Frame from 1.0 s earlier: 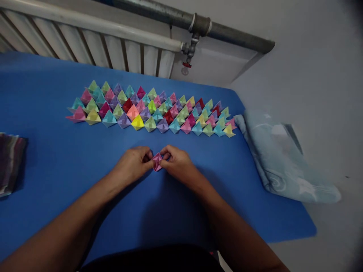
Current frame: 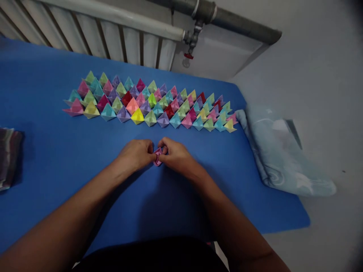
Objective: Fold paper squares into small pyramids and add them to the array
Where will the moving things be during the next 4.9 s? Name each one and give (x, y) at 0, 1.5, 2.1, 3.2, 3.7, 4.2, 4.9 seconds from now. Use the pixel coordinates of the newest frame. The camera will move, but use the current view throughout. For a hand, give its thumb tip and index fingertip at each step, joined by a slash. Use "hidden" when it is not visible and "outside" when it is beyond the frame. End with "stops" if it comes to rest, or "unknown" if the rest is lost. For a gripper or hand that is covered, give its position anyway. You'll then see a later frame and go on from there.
left hand: (154, 156)/(149, 156) (144, 155)/(143, 157) (151, 155)/(146, 158) (150, 151)/(148, 154) (152, 154)/(146, 157) (152, 156)/(147, 157) (141, 160)/(142, 160)
right hand: (158, 156)/(158, 150) (168, 151)/(157, 144) (158, 152)/(153, 147) (154, 151)/(154, 149) (155, 153)/(154, 149) (155, 155)/(154, 148) (165, 164)/(158, 165)

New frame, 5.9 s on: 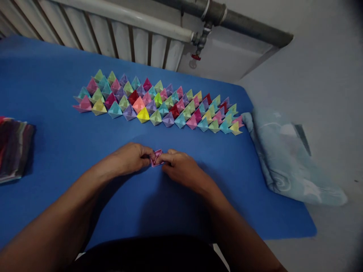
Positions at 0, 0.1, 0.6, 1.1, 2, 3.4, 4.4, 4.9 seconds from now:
left hand: (149, 161)/(155, 164) (149, 161)/(155, 164) (148, 163)/(153, 164) (155, 175)/(146, 171) (155, 157)/(150, 157) (156, 151)/(155, 156) (152, 149)/(151, 151) (149, 147)/(148, 148)
right hand: (165, 164)/(154, 167) (165, 163)/(155, 165) (166, 164)/(158, 166) (170, 154)/(156, 146) (169, 152)/(163, 149) (163, 151)/(163, 156) (158, 178)/(160, 171) (163, 170)/(160, 166)

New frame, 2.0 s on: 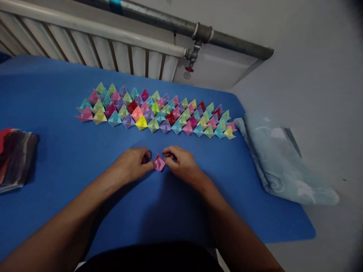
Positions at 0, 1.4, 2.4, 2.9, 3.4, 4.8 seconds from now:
pink origami pyramid: (159, 163) (158, 164) (161, 164) (160, 165) (173, 152) (243, 146)
left hand: (153, 163)/(149, 162) (154, 157)/(153, 161) (150, 155)/(149, 157) (147, 153)/(147, 154) stops
right hand: (166, 157)/(161, 155) (160, 157)/(161, 161) (157, 183)/(158, 176) (161, 175)/(158, 171) (177, 158)/(174, 159) (243, 152)/(238, 153)

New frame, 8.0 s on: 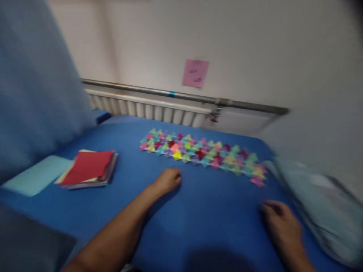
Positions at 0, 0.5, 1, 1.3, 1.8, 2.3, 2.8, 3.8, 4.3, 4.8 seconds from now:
red paper square: (90, 167) (92, 166) (95, 165) (148, 173) (181, 235) (175, 245) (179, 225) (186, 213) (184, 213) (183, 218)

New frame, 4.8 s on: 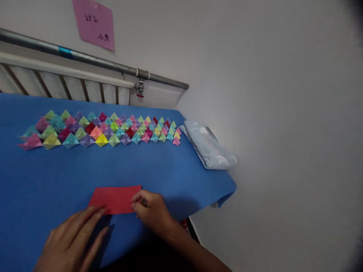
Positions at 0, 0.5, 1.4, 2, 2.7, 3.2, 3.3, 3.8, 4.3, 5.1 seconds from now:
red paper square: (116, 200) (112, 203) (108, 200) (109, 199) (110, 199) (108, 199) (107, 200) (111, 204) (110, 204) (120, 219)
left hand: (99, 236)/(106, 214) (111, 225)/(120, 218) (116, 217)/(117, 214) (115, 210)/(111, 213) (114, 209)/(105, 215) (109, 223)/(127, 208) (98, 231)/(117, 213) (114, 226)/(112, 216) (95, 212)/(92, 218) (111, 222)/(116, 220)
right hand: (134, 203)/(130, 203) (146, 201)/(141, 198) (135, 206)/(131, 207) (135, 202)/(135, 206) (135, 203)/(138, 206) (137, 202)/(137, 203) (137, 202)/(135, 201) (131, 217)/(125, 208) (128, 208)/(135, 181) (117, 211)/(107, 200)

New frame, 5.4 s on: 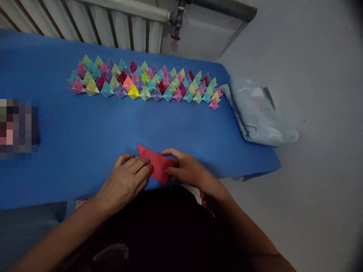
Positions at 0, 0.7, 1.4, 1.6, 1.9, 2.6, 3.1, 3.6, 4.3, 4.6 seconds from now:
red paper square: (155, 164) (155, 162) (152, 157) (152, 157) (152, 157) (153, 157) (152, 156) (151, 158) (153, 154) (161, 131)
left hand: (148, 172)/(153, 168) (153, 174)/(154, 171) (152, 167)/(152, 168) (152, 167)/(152, 168) (152, 166)/(151, 168) (151, 164)/(148, 167) (147, 169)/(163, 162) (134, 181)/(152, 171) (138, 168)/(138, 155) (151, 137)/(150, 136)
right hand: (168, 171)/(160, 157) (175, 165)/(166, 162) (172, 160)/(171, 160) (173, 158)/(171, 161) (173, 158)/(171, 160) (173, 158)/(172, 161) (172, 162)/(162, 160) (172, 174)/(167, 162) (164, 166)/(161, 162) (166, 146)/(168, 143)

